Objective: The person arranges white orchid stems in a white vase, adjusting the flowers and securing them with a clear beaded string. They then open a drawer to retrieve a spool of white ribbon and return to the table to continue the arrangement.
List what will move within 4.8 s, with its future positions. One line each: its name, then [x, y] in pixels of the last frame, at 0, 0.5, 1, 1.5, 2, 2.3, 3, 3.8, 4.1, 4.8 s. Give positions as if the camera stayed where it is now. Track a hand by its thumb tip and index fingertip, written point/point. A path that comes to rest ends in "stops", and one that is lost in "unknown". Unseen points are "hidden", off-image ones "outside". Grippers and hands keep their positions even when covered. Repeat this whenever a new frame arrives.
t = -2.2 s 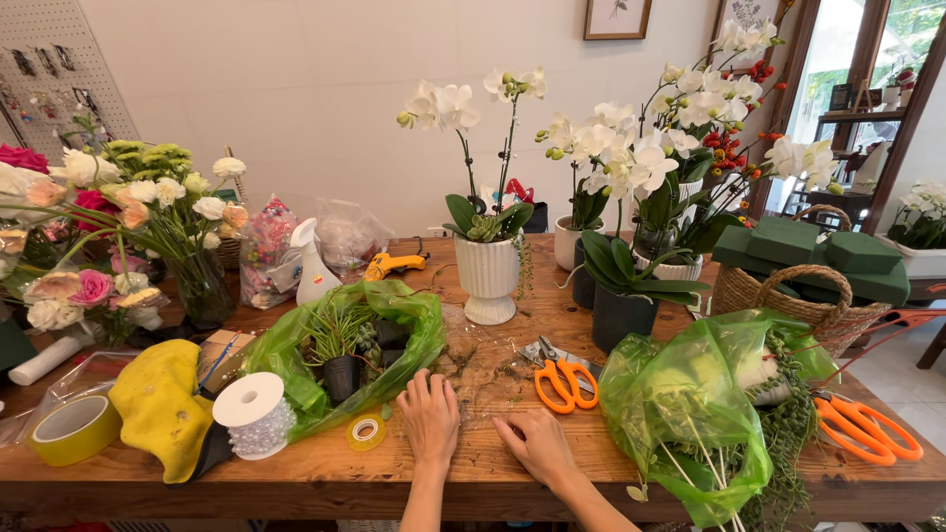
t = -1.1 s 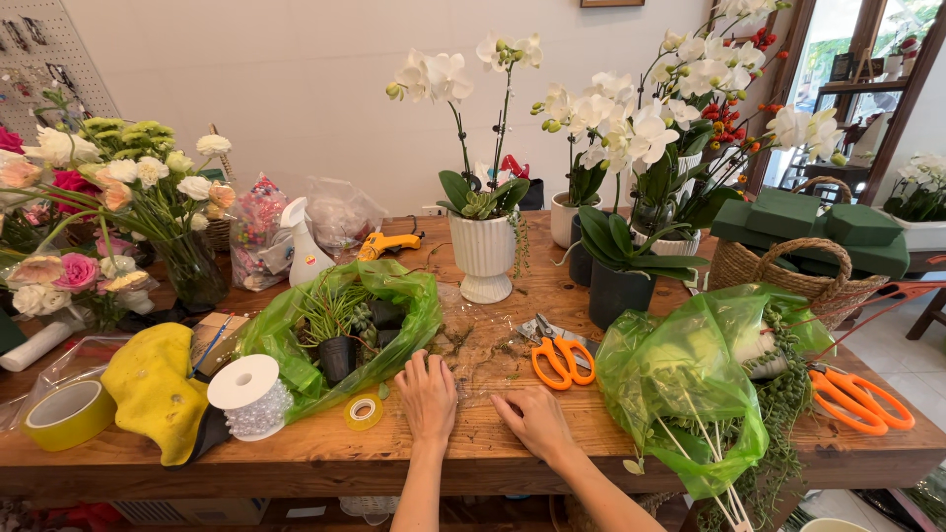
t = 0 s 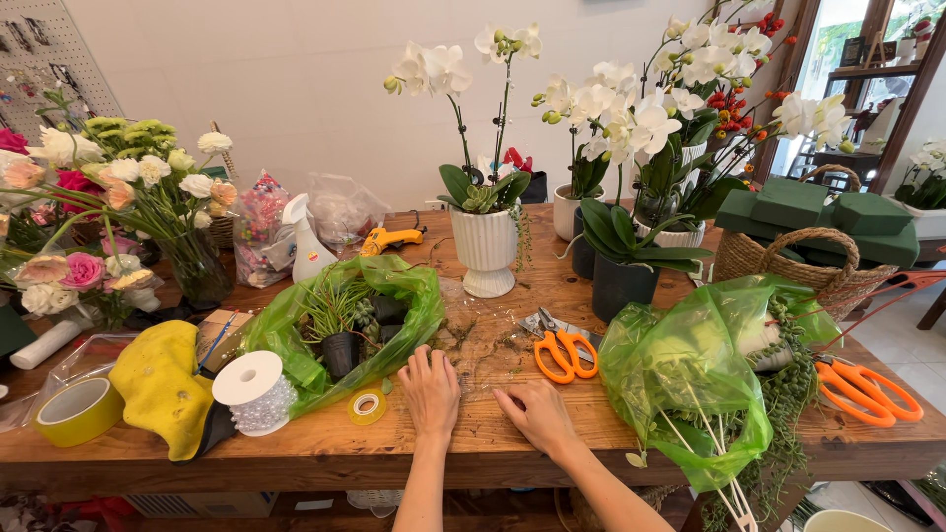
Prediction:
clear beaded string: [503, 115] [503, 115] [503, 115] [503, 115] [503, 115] [503, 115] [503, 115] [514, 105] [517, 82] [501, 41]
left hand: [447, 361]/[445, 361] [445, 361]/[444, 364] [445, 362]/[444, 364] [445, 362]/[444, 364] [445, 364]/[444, 364] [451, 366]/[451, 364] [479, 285]/[471, 271] [512, 95]/[513, 92] [508, 83]/[515, 87] [483, 56]/[493, 65]
right hand: [492, 392]/[521, 418] [492, 394]/[522, 418] [493, 394]/[522, 420] [492, 393]/[521, 419] [494, 395]/[524, 420] [505, 382]/[510, 404] [560, 100]/[553, 96] [500, 91]/[505, 105] [517, 62]/[515, 66] [521, 24]/[520, 25]

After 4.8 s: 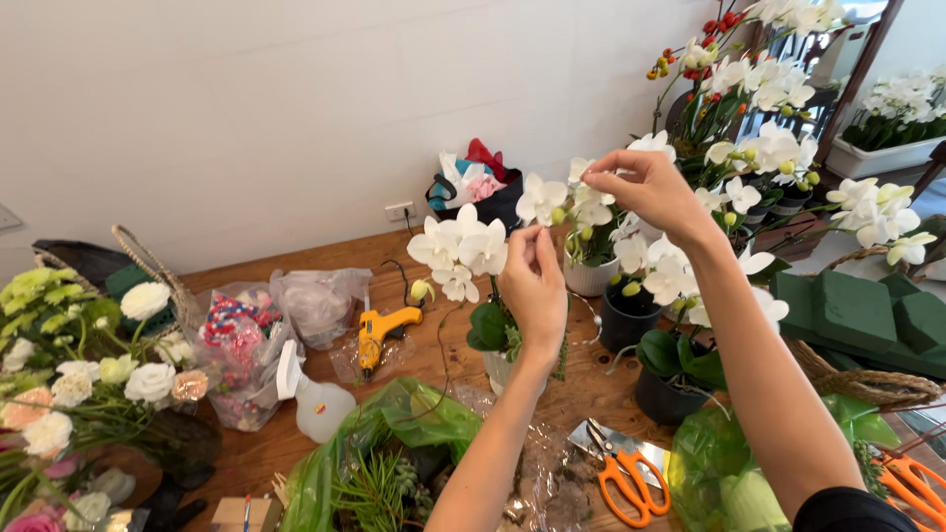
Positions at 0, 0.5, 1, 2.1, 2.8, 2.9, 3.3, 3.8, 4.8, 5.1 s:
clear beaded string: [562, 210] [505, 275] [416, 279] [432, 212] [434, 238] [433, 244] [443, 272] [442, 279] hidden hidden
left hand: [543, 238]/[552, 238] [455, 292]/[467, 297] [371, 286]/[378, 284] [386, 217]/[397, 216] [404, 237]/[413, 235] [407, 244]/[416, 243] [423, 266]/[430, 267] [430, 265]/[435, 268] [464, 259]/[463, 250] [465, 260]/[466, 250]
right hand: [590, 188]/[583, 181] [570, 282]/[554, 277] [494, 305]/[487, 309] [503, 229]/[494, 234] [484, 273]/[480, 275] [486, 276]/[481, 280] [486, 285]/[476, 282] [479, 300]/[459, 282] [493, 287]/[485, 281] [497, 288]/[487, 273]

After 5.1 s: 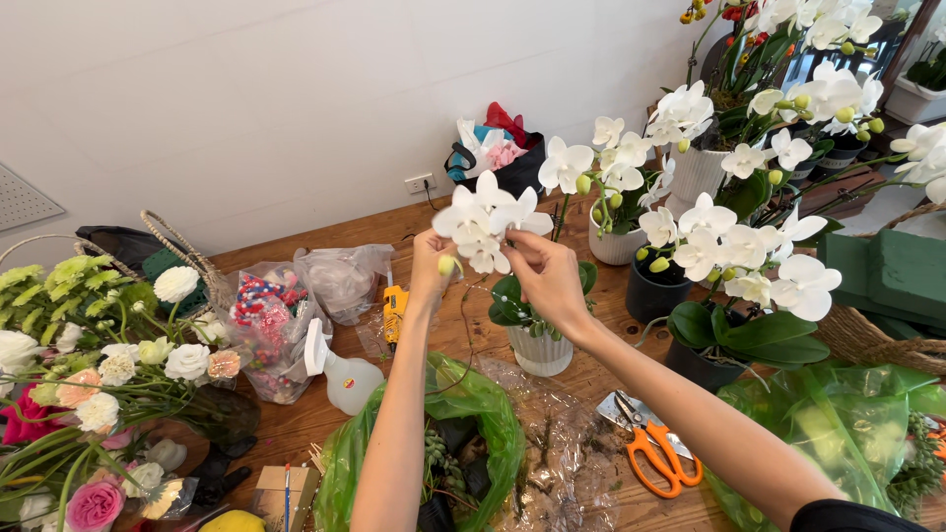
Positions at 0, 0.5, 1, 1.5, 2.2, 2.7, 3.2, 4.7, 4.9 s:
clear beaded string: hidden hidden [464, 290] [469, 288] [475, 283] [474, 294] [455, 279] [430, 180] [435, 169]
left hand: [481, 231]/[481, 219] [486, 230]/[491, 223] [472, 250]/[483, 247] [480, 258]/[487, 252] [511, 275]/[496, 278] [483, 277]/[479, 282] [452, 257]/[458, 254] [407, 166]/[426, 187] [412, 162]/[432, 181]
right hand: [514, 259]/[504, 243] [522, 251]/[513, 242] [492, 276]/[480, 275] [495, 287]/[491, 276] [581, 283]/[573, 272] [613, 310]/[606, 298] [530, 293]/[520, 273] [513, 225]/[503, 223] [504, 222]/[497, 219]

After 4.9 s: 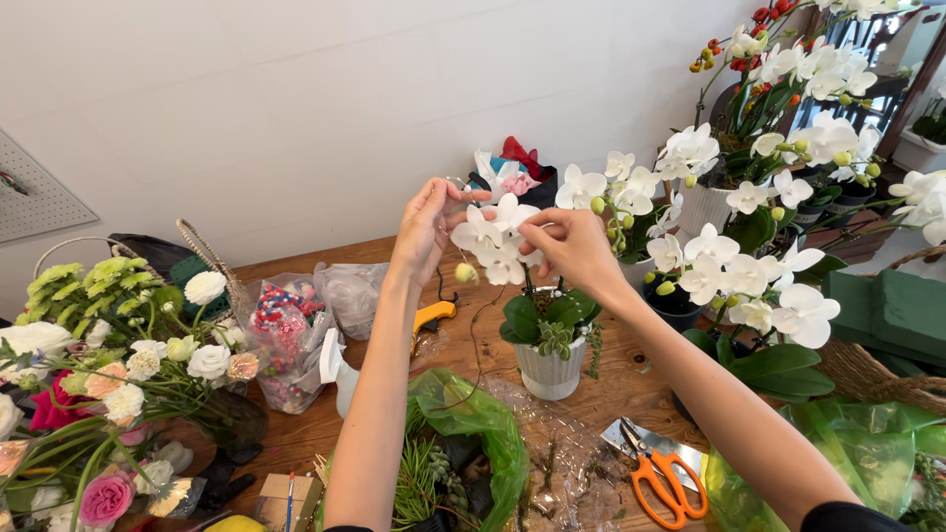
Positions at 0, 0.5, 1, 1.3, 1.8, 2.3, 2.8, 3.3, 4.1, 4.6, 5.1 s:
clear beaded string: [464, 186] [472, 168] [476, 146] [482, 186] hidden hidden hidden hidden hidden hidden hidden
left hand: [444, 179]/[460, 198] [452, 154]/[468, 177] [447, 126]/[471, 149] [431, 142]/[451, 165] [434, 353]/[462, 353] [373, 447]/[381, 457] [276, 471]/[257, 469] outside outside unknown
right hand: [525, 238]/[518, 235] [517, 253]/[503, 236] [518, 213]/[506, 194] [502, 208]/[496, 204] [442, 396]/[426, 393] [472, 413]/[458, 412] [484, 497]/[482, 498] outside outside outside unknown

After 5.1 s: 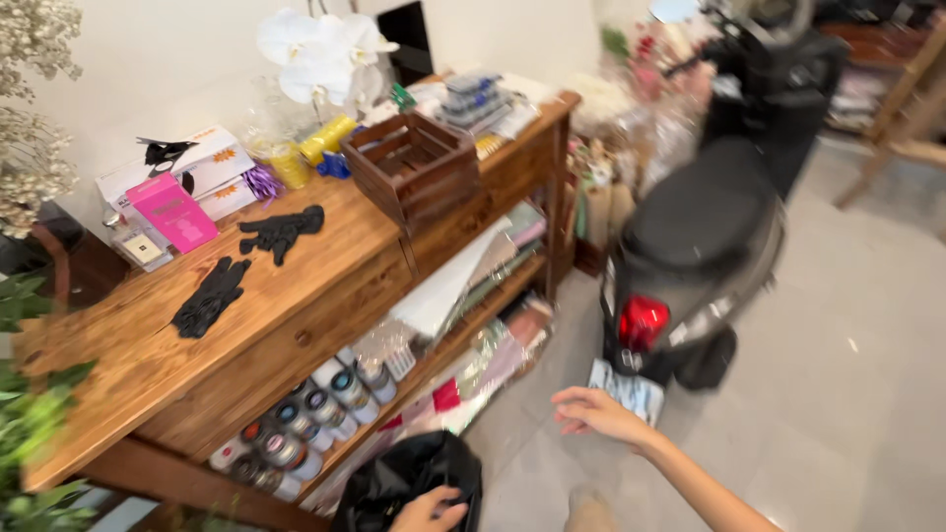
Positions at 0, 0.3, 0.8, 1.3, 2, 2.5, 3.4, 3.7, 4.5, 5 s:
spool of thick white cord: hidden hidden hidden hidden [499, 197] [499, 197] [502, 216] [503, 215] [505, 208] [517, 218]
wooden drawer: [485, 199] [485, 199] [485, 199] [504, 191] [528, 190] stops
dark wooden crate: [412, 168] [412, 168] [412, 168] [412, 168] [409, 156] [394, 156] stops
left hand: [468, 509]/[466, 495] [456, 382]/[446, 377] [418, 323]/[418, 323] [460, 229]/[464, 225] [456, 209]/[463, 213] [418, 233]/[425, 237] [473, 229]/[471, 222] [471, 264]/[469, 255] [504, 229]/[501, 229] [482, 249]/[482, 250]
right hand: [562, 414]/[553, 409] [529, 272]/[526, 260] [490, 218]/[485, 201] [508, 225]/[507, 218] [564, 257]/[562, 252] [502, 204]/[494, 203] [502, 216]/[498, 219] [502, 214]/[496, 219] [509, 215]/[507, 216] [516, 204]/[512, 205]

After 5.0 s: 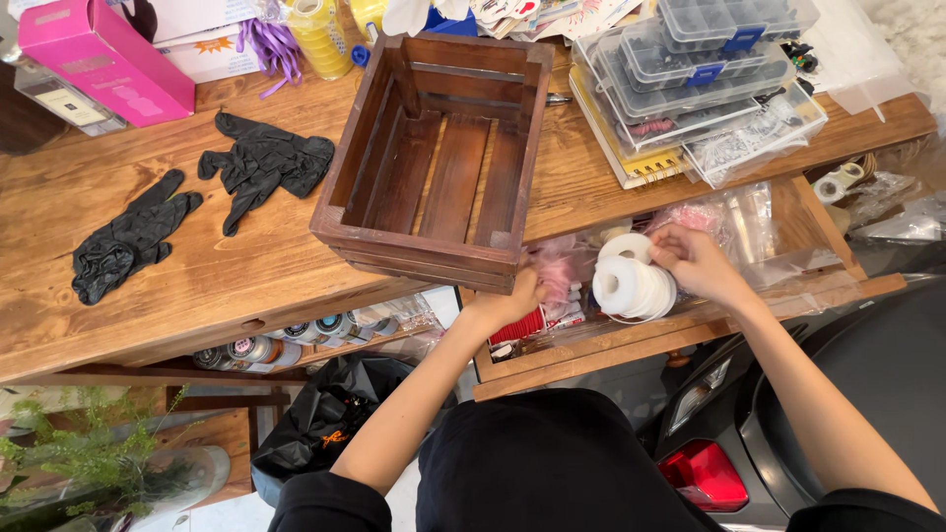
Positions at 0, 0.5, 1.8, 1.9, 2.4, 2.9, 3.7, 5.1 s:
spool of cream ribbon: [624, 250] [688, 230] [617, 347] [613, 341] [505, 464] outside outside hidden
spool of thick white cord: [634, 288] [595, 304] [592, 296] [592, 296] [592, 296] hidden hidden hidden
left hand: [552, 304]/[554, 295] [573, 321]/[579, 287] [599, 348]/[577, 318] [598, 346]/[573, 316] [487, 442]/[459, 390] outside outside unknown
right hand: [651, 254]/[645, 250] [731, 244]/[722, 243] [614, 343]/[590, 341] [601, 329]/[582, 336] [525, 433]/[471, 391] outside outside unknown

